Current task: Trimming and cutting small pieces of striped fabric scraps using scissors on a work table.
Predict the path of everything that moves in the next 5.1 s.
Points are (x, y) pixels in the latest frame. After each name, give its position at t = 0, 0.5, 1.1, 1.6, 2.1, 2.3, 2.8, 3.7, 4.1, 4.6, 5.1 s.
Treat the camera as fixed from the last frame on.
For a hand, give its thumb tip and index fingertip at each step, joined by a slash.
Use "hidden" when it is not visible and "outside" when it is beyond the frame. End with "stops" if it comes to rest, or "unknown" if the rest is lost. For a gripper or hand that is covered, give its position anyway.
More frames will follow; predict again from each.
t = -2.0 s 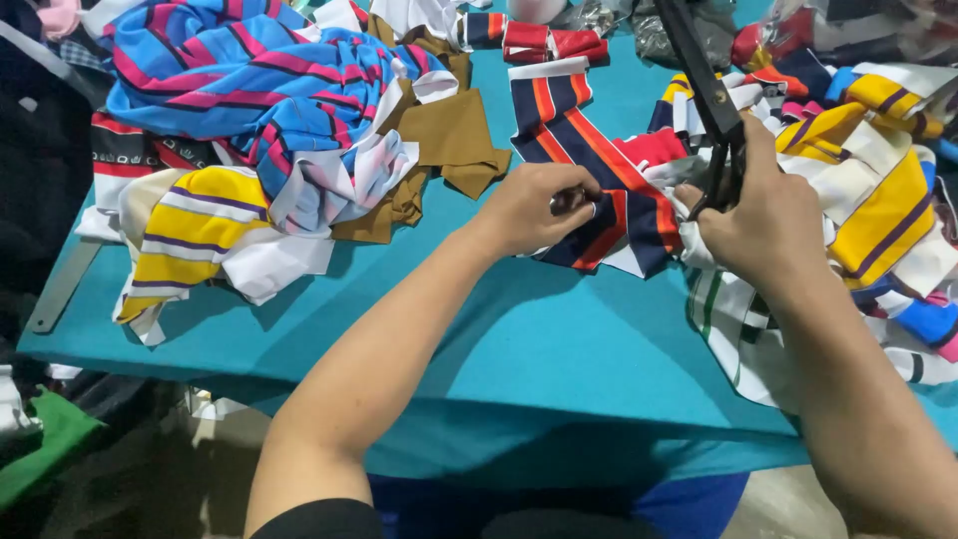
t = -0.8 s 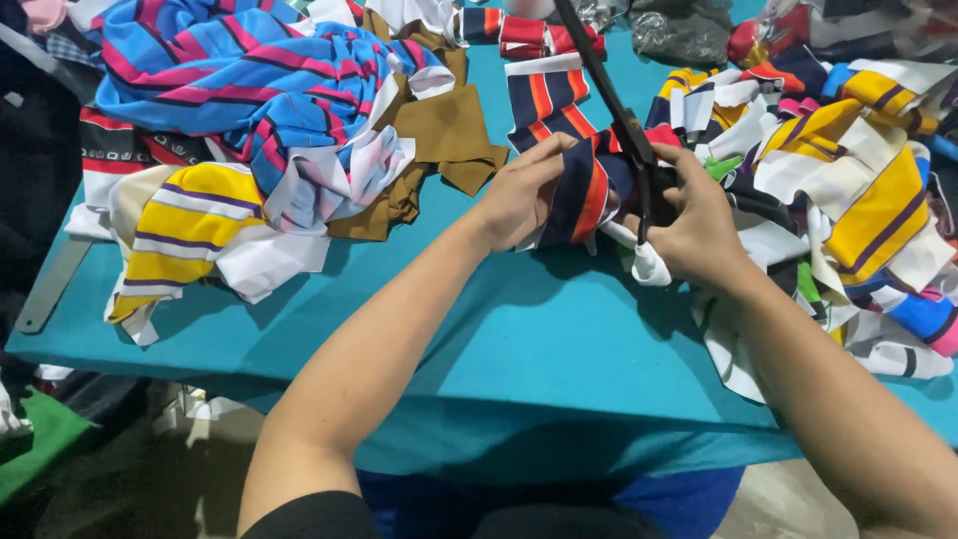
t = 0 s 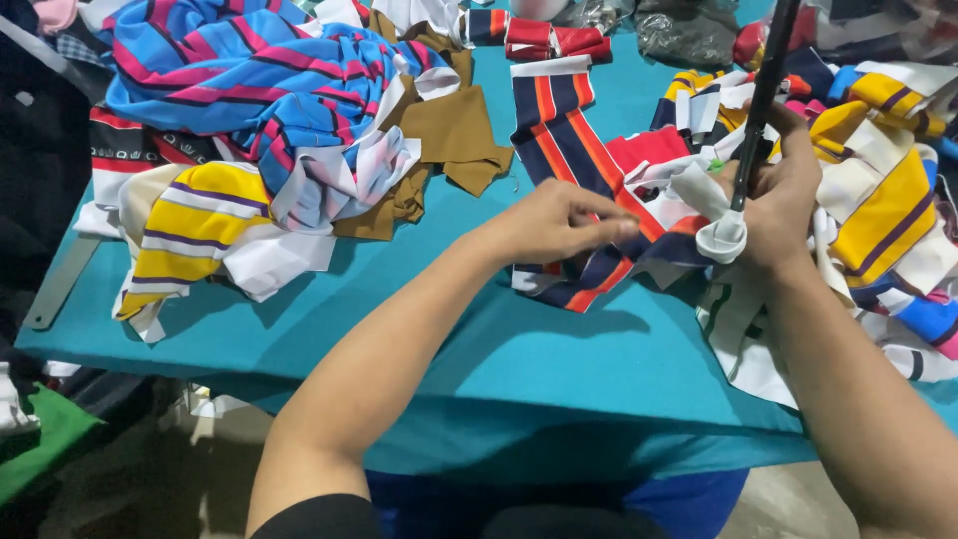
large black scissors with cloth-wrapped handle: (760, 112) (749, 124) (640, 135) (666, 133) (662, 131) (658, 138) (674, 126) (676, 125) (681, 128) (741, 112) (706, 116)
navy and orange striped fabric strip: (591, 187) (578, 183) (573, 181) (593, 173) (589, 170) (584, 154) (584, 154) (584, 154) (584, 154) (591, 167) (579, 199)
left hand: (628, 234)/(639, 230) (546, 161)/(559, 157) (574, 161)/(563, 142) (553, 166)/(596, 111) (603, 164)/(620, 136) (615, 178)/(600, 216) (685, 284)/(658, 275) (747, 465)/(749, 389) (796, 331)/(799, 326) (601, 274)/(618, 251) (567, 194)/(531, 164)
right hand: (689, 170)/(747, 102) (667, 184)/(742, 112) (622, 214)/(658, 142) (625, 200)/(676, 138) (619, 200)/(671, 135) (629, 205)/(671, 140) (660, 177)/(667, 150) (646, 146)/(649, 158) (670, 153)/(673, 158) (741, 220)/(759, 121) (661, 187)/(717, 102)

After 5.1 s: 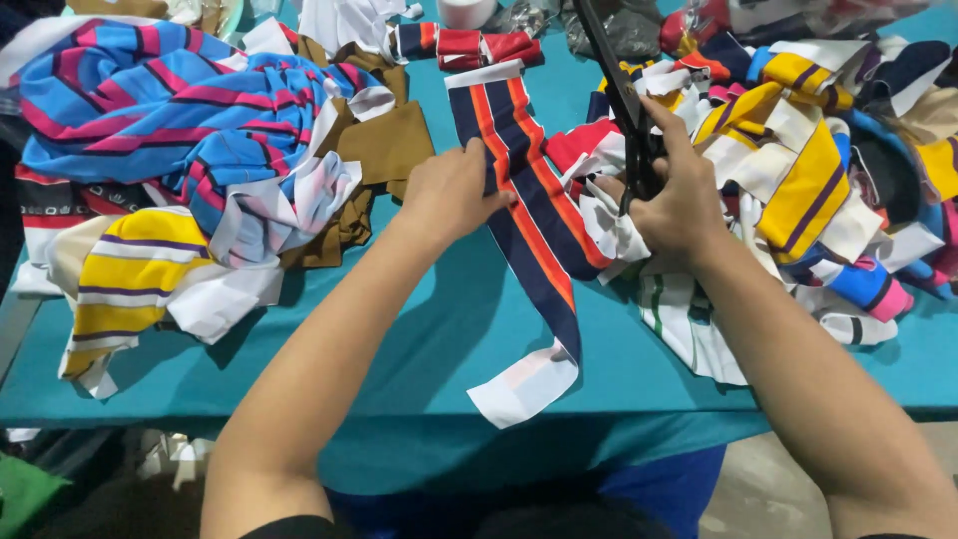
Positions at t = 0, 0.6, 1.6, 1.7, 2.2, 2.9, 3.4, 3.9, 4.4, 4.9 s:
large black scissors with cloth-wrapped handle: (629, 112) (643, 128) (624, 149) (612, 160) (614, 145) (573, 170) (555, 197) (533, 202) (506, 188) (505, 201)
navy and orange striped fabric strip: (528, 202) (513, 195) (519, 200) (519, 198) (516, 196) (503, 174) (467, 156) (475, 160) stops
left hand: (514, 199)/(475, 173) (499, 148)/(484, 167) (520, 182)/(528, 171) (525, 194)/(533, 171) (512, 168)/(520, 125) (482, 128)/(479, 98) (432, 111)/(419, 71) (453, 126)/(439, 76) (470, 136)/(445, 79) (472, 142)/(450, 78)
right hand: (596, 185)/(638, 98) (583, 196)/(641, 104) (572, 199)/(621, 121) (566, 227)/(605, 124) (567, 225)/(618, 120) (607, 179)/(558, 204) (582, 200)/(613, 289) (586, 230)/(606, 307) (532, 218)/(569, 289) (531, 262)/(502, 249)

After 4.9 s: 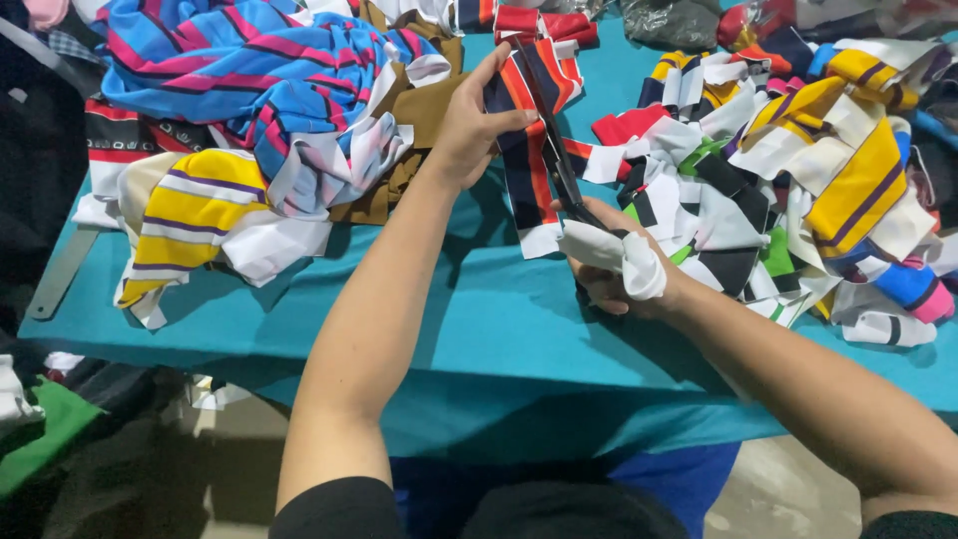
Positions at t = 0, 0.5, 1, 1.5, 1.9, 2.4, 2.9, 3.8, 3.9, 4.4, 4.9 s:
left hand: (532, 110)/(512, 49) (537, 119)/(516, 53) (509, 74)/(509, 44) (507, 85)/(496, 34) (534, 99)/(510, 37) (531, 98)/(515, 40) (520, 94)/(503, 29) (521, 102)/(507, 37) (532, 105)/(511, 33) (530, 99)/(515, 36) (541, 105)/(520, 35)
right hand: (582, 229)/(551, 217) (588, 236)/(555, 220) (583, 260)/(551, 226) (589, 265)/(553, 225) (593, 230)/(558, 220) (584, 270)/(558, 228) (590, 249)/(559, 225) (591, 236)/(559, 221) (598, 222)/(562, 220) (571, 246)/(558, 224) (584, 229)/(562, 216)

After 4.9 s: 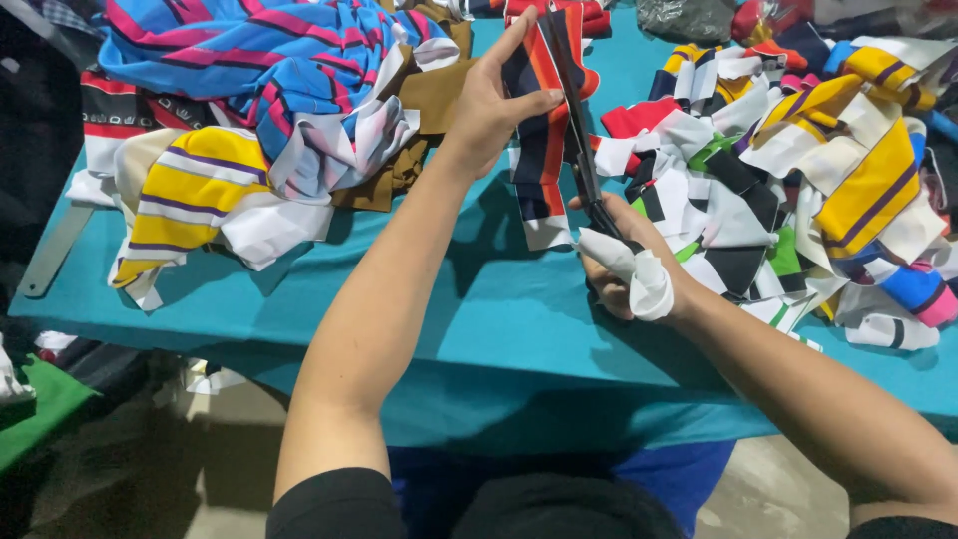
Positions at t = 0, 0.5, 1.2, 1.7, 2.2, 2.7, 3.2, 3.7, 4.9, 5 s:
left hand: (554, 93)/(535, 19) (532, 76)/(523, 22) (539, 81)/(530, 19) (544, 89)/(529, 19) (535, 80)/(525, 21) (539, 84)/(530, 20) (541, 88)/(529, 18) (535, 87)/(522, 22) (530, 82)/(524, 22) (537, 88)/(526, 23)
right hand: (594, 221)/(571, 207) (575, 253)/(567, 216) (574, 287)/(565, 218) (595, 213)/(572, 213) (582, 255)/(566, 220) (574, 266)/(564, 218) (577, 277)/(567, 215) (587, 238)/(571, 216) (577, 257)/(565, 220) (581, 251)/(567, 219)

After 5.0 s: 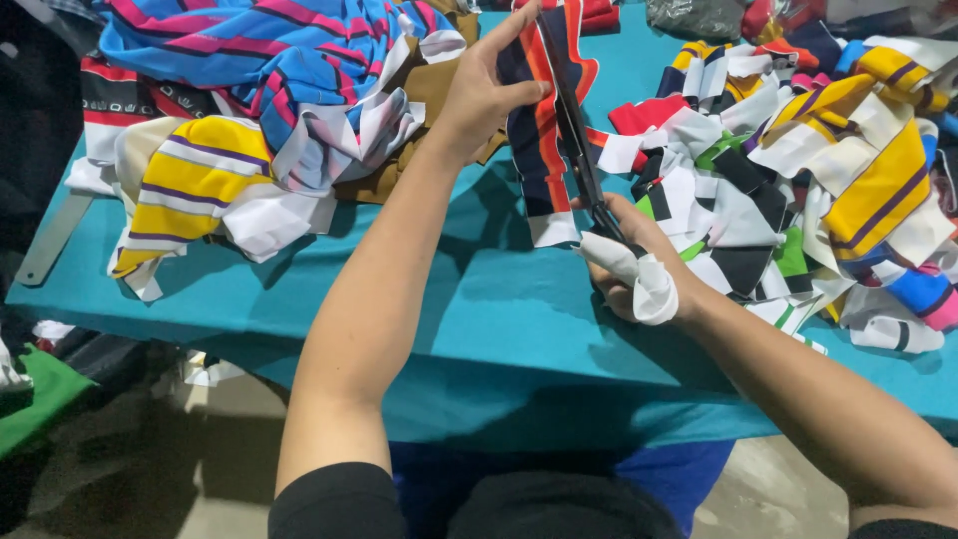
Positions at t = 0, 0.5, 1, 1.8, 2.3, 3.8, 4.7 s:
large black scissors with cloth-wrapped handle: (581, 156) (581, 156) (586, 157) (682, 164) (687, 90) (714, 104) (618, 169)
navy and orange striped fabric strip: (543, 115) (547, 120) (552, 124) (532, 132) (591, 162) (577, 166) (540, 131)
left hand: (546, 80)/(536, 12) (555, 93)/(540, 13) (569, 107)/(549, 14) (478, 47)/(497, 24) (588, 116)/(628, 111) (543, 105)/(582, 90) (499, 55)/(488, 5)
right hand: (588, 246)/(573, 214) (586, 256)/(575, 210) (588, 261)/(577, 208) (665, 251)/(704, 166) (645, 166)/(689, 80) (650, 188)/(692, 92) (648, 178)/(673, 277)

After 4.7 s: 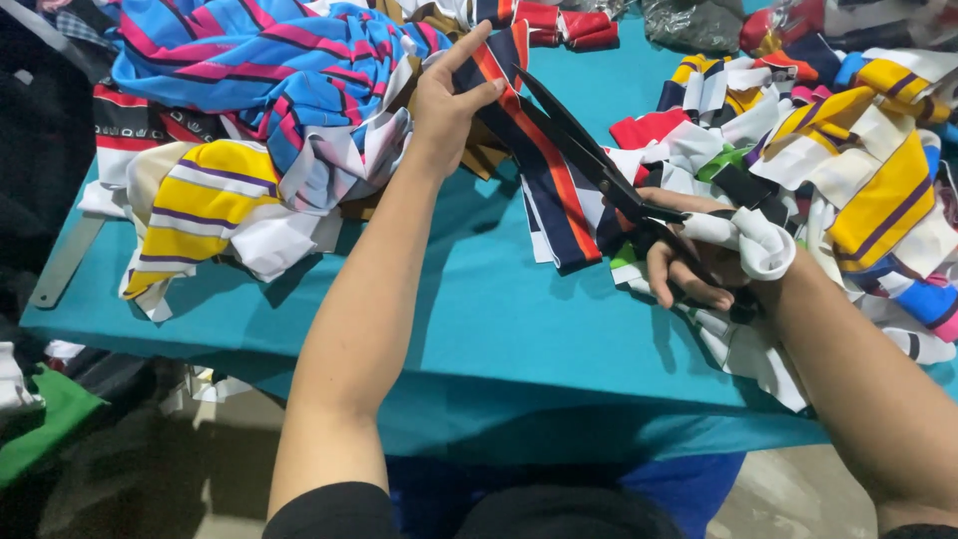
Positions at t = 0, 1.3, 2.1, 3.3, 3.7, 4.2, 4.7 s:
large black scissors with cloth-wrapped handle: (617, 187) (592, 174) (589, 171) (589, 168) (589, 170) (594, 166) (597, 163)
navy and orange striped fabric strip: (539, 150) (550, 154) (551, 158) (555, 156) (555, 158) (565, 159) (570, 162)
left hand: (497, 78)/(486, 29) (550, 109)/(523, 35) (554, 118)/(525, 41) (528, 74)/(547, 76) (527, 77)/(549, 76) (541, 85)/(557, 94) (558, 99)/(575, 90)
right hand: (647, 195)/(675, 294) (619, 196)/(630, 264) (612, 231)/(588, 207) (617, 197)/(626, 257) (600, 273)/(587, 212) (598, 285)/(590, 204) (592, 265)/(588, 200)

